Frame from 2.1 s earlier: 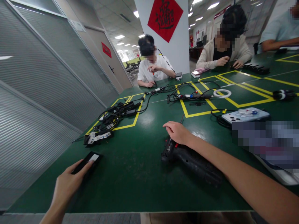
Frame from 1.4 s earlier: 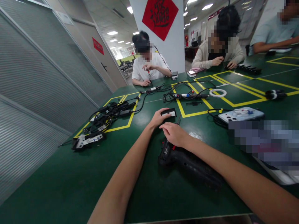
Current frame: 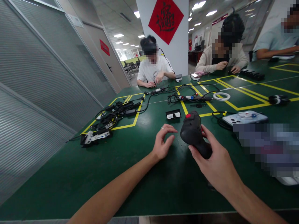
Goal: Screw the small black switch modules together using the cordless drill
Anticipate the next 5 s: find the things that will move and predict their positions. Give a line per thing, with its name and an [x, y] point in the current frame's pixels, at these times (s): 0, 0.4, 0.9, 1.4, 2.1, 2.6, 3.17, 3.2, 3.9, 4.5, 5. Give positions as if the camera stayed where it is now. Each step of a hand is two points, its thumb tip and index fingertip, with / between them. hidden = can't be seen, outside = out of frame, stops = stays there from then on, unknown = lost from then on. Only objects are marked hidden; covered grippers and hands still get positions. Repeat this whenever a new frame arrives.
black cordless drill: [193, 133] [157, 140] [148, 131] [153, 133] [154, 134] stops
left hand: [173, 137]/[176, 132] [171, 148]/[174, 134] [154, 135]/[159, 130] [159, 138]/[165, 133] [162, 139]/[166, 135] [162, 138]/[166, 135] [162, 137]/[166, 134] [162, 137]/[166, 134] [165, 137]/[166, 136] [165, 137]/[166, 135] [167, 143]/[168, 133]
right hand: [193, 146]/[198, 125] [169, 163]/[166, 133] [173, 113]/[178, 104] [173, 114]/[173, 108] stops

